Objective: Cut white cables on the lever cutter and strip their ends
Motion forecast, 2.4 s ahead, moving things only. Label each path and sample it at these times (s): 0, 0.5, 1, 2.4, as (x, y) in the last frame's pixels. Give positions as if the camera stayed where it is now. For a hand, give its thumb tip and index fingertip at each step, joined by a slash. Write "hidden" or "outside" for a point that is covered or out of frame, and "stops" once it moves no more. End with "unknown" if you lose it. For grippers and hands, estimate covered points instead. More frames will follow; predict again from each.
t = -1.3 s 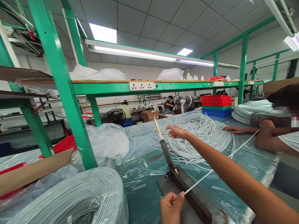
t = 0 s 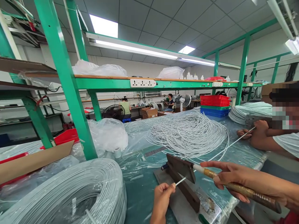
white cable: (180, 181) (182, 182) (182, 182) (171, 177)
left hand: (176, 180)/(173, 193) (176, 186)/(178, 196) (180, 180)/(177, 191) (167, 178)/(170, 189)
right hand: (216, 177)/(202, 163) (219, 182)/(217, 181) (217, 193)/(211, 186) (215, 167)/(203, 165)

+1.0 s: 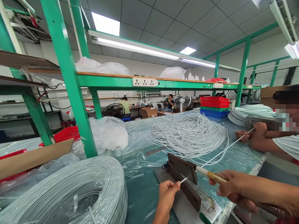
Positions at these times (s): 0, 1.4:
white cable: (183, 180) (173, 176)
left hand: (182, 178)/(178, 190) (169, 176)/(171, 187)
right hand: (219, 191)/(212, 184) (217, 165)/(205, 163)

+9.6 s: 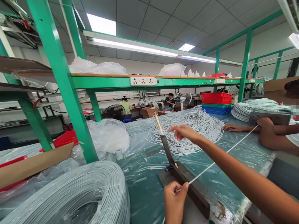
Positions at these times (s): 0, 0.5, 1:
lever cutter with wooden handle: (167, 151) (167, 150) (181, 156)
right hand: (171, 129)/(169, 136) (159, 119)/(158, 128) (191, 131)/(191, 141)

